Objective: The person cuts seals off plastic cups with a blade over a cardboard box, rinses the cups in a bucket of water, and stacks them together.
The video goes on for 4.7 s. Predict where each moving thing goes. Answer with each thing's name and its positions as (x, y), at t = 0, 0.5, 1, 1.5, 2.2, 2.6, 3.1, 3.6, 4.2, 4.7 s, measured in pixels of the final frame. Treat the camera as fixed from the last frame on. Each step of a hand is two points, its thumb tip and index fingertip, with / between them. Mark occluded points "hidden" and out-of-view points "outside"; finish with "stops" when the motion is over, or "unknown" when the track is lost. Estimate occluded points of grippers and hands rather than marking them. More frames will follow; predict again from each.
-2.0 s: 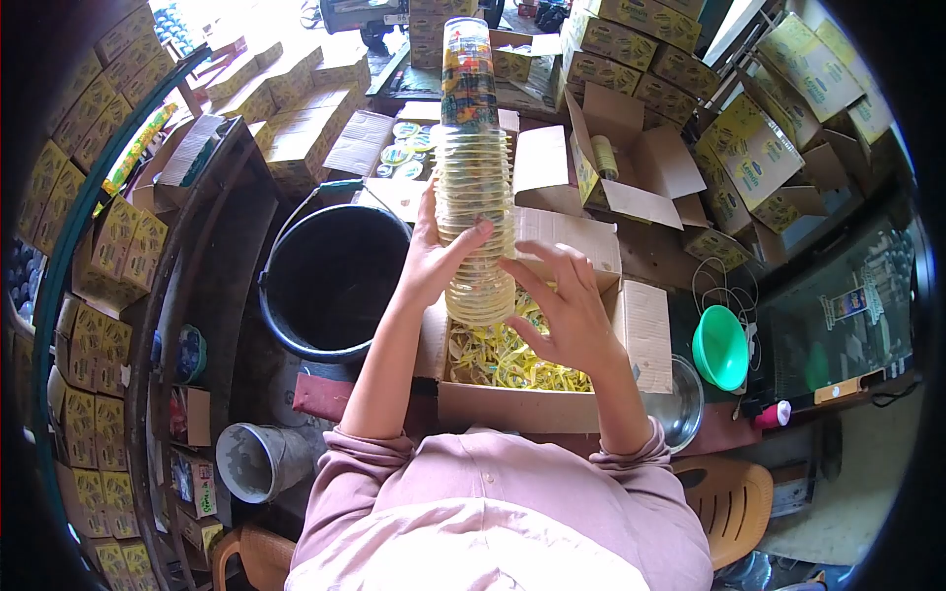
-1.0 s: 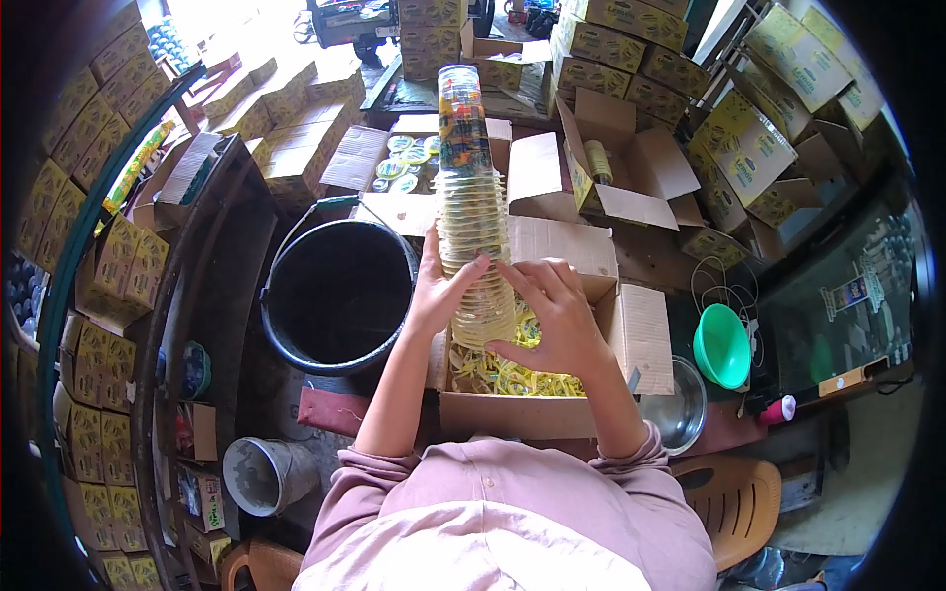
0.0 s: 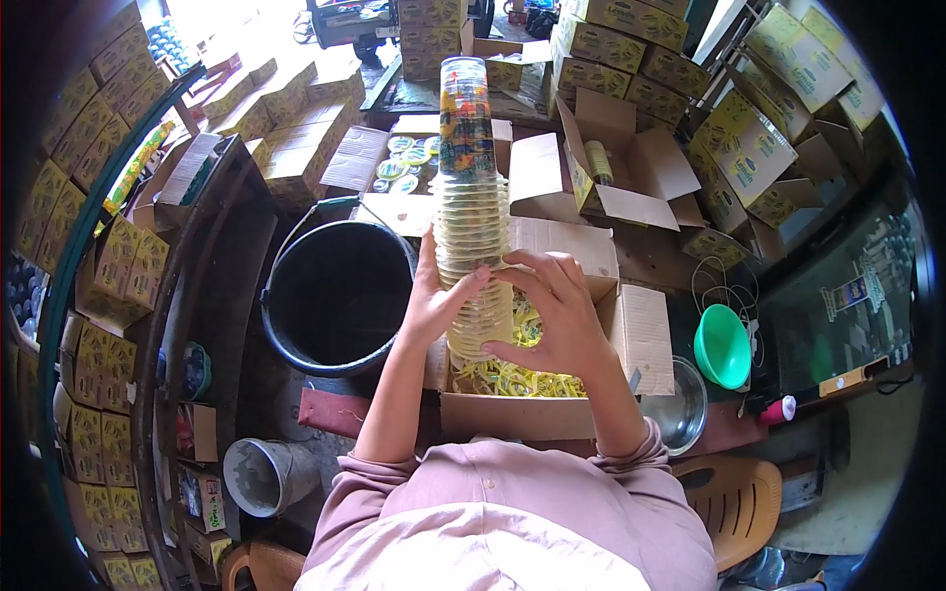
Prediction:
tall stack of printed plastic cups: (473, 219) (469, 218) (472, 219) (475, 222) (483, 227) (489, 232) (489, 262) (504, 247) (534, 271) (514, 311)
left hand: (484, 271)/(451, 217) (484, 274)/(445, 217) (487, 282)/(451, 223) (489, 284)/(451, 224) (494, 294)/(454, 230) (493, 300)/(456, 235) (476, 262)/(483, 252) (506, 260)/(490, 230) (530, 292)/(516, 250) (529, 287)/(525, 252)
right hand: (490, 343)/(506, 270) (482, 335)/(507, 247) (482, 336)/(505, 253) (484, 335)/(509, 252) (484, 324)/(516, 242) (489, 317)/(520, 246) (483, 318)/(510, 252) (519, 270)/(550, 225) (546, 294)/(558, 207) (564, 281)/(572, 186)

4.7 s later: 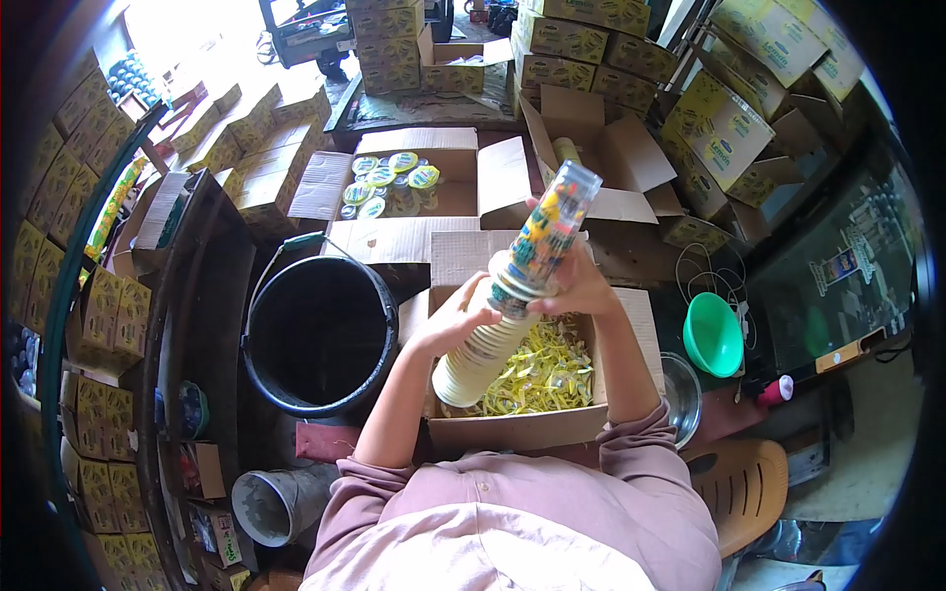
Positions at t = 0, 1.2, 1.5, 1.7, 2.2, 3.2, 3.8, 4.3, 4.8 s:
tall stack of printed plastic cups: (486, 340) (436, 225) (443, 227) (457, 236) (519, 215) (545, 246) (559, 198) (613, 150) (588, 155)
short stack of printed plastic cups: (550, 229) (528, 230) (528, 234) (533, 226) stops
left hand: (498, 316)/(493, 275) (439, 220)/(437, 200) (451, 221)/(443, 207) (464, 235)/(454, 216) (511, 207)/(516, 213) (483, 207)/(499, 224) (578, 241)/(568, 232) (478, 232)/(444, 216) (347, 298)/(317, 298)
right hand: (530, 312)/(533, 206) (524, 246)/(527, 214) (534, 247)/(537, 222) (549, 225)/(552, 213) (534, 289)/(554, 235) (605, 231)/(592, 213) (578, 253)/(583, 238) (615, 182)/(630, 179) (595, 167)/(608, 158)

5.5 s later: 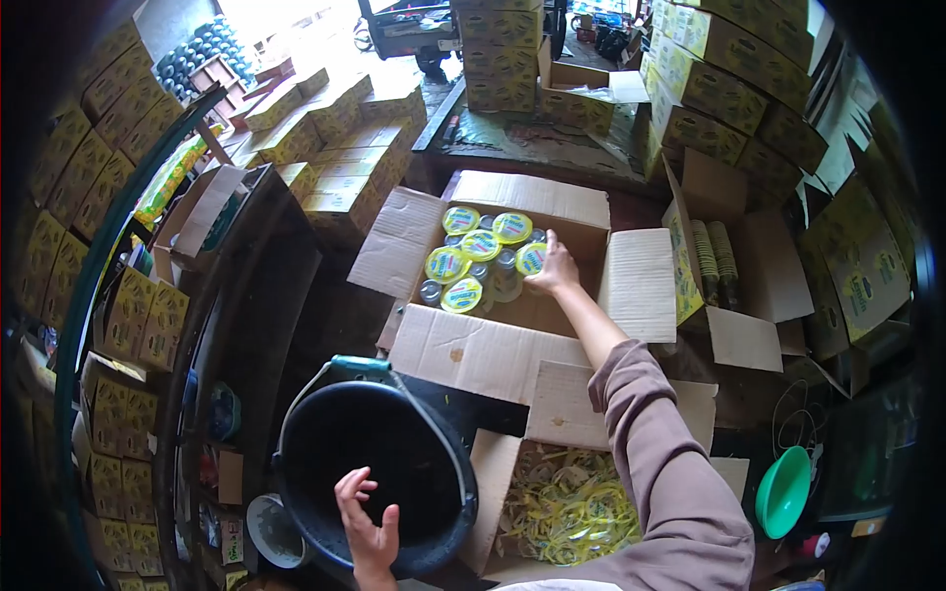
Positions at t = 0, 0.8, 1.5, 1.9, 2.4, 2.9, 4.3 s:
plastic cup with yellow lemon seal: (532, 262) (413, 579) (341, 523) (337, 516) (340, 517) (346, 517) (355, 533)
flat metal blade: hidden (676, 580) (676, 580) (676, 580) (676, 580) (676, 580) (345, 559)
left hand: (397, 504)/(365, 472) (449, 590)/(438, 571) (378, 535)/(365, 517) (375, 533)/(361, 513) (377, 534)/(363, 514) (372, 533)/(364, 514) (382, 554)/(358, 511)
right hand: (523, 280)/(554, 229) outside (595, 581)/(626, 556) (609, 559)/(635, 538) (604, 549)/(628, 530) (692, 580)/(701, 578) (392, 581)/(356, 561)

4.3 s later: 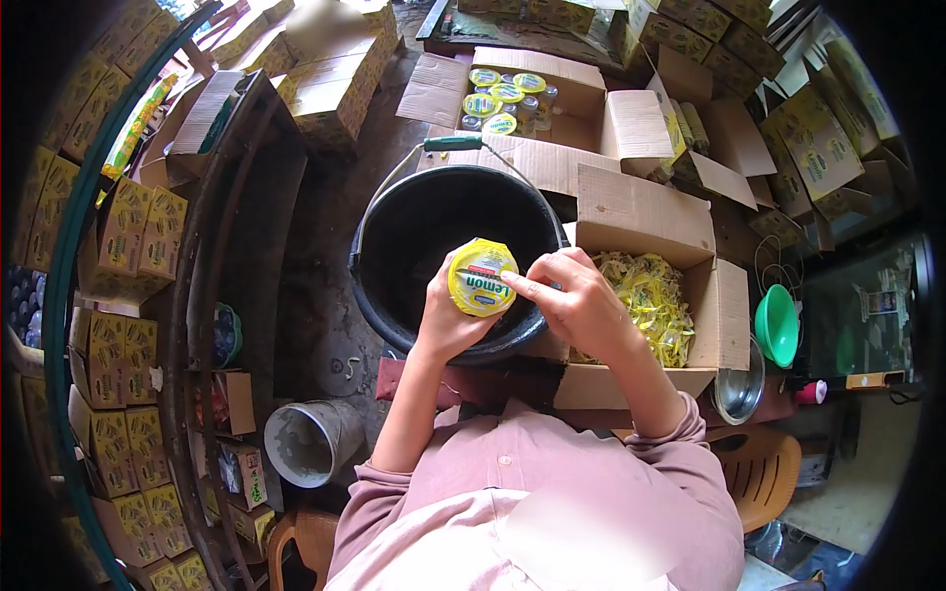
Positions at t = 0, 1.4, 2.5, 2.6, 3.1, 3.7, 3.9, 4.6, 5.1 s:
plastic cup with yellow lemon seal: (482, 278) (475, 277) (475, 272) (475, 272) (478, 273) (469, 266) (461, 256) (411, 274) (414, 263)
flat metal blade: (500, 276) (556, 270) (483, 268) (483, 268) (487, 274) (542, 295) (579, 301) (578, 320) (580, 318)
left hand: (507, 303)/(484, 250) (509, 293)/(464, 246) (501, 285)/(447, 250) (501, 285)/(448, 250) (503, 283)/(451, 251) (496, 279)/(445, 247) (479, 268)/(441, 225) (437, 292)/(449, 246) (435, 286)/(446, 236)
right hand: (542, 302)/(509, 279) (605, 289)/(582, 274) (514, 305)/(500, 279) (516, 303)/(500, 279) (524, 305)/(502, 282) (574, 322)/(561, 300) (599, 323)/(595, 303) (595, 343)/(596, 322) (595, 341)/(604, 319)

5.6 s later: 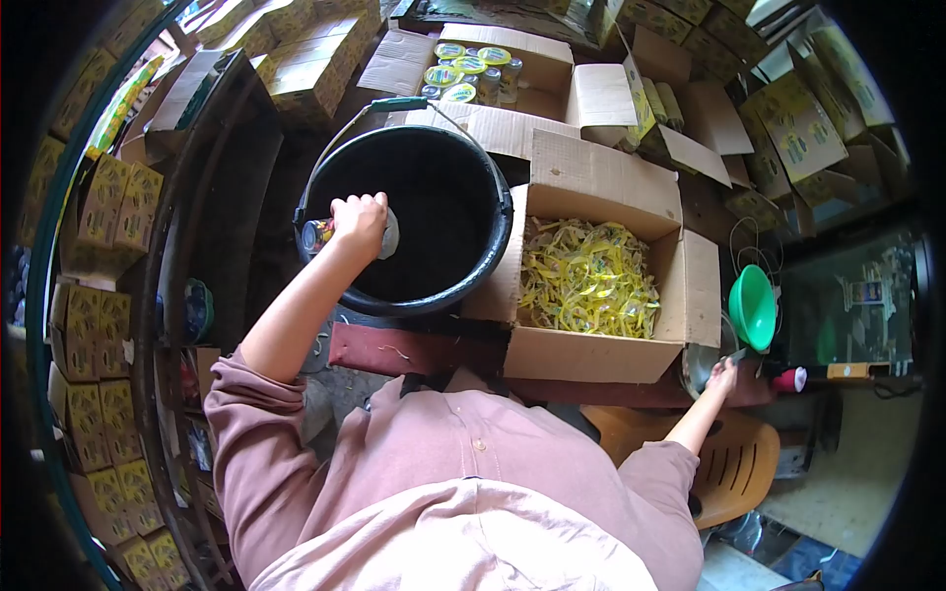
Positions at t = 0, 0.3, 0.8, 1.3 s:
right hand: (728, 355)/(730, 357) (703, 348)/(703, 347) (702, 357)/(703, 351) (733, 361)/(734, 352)

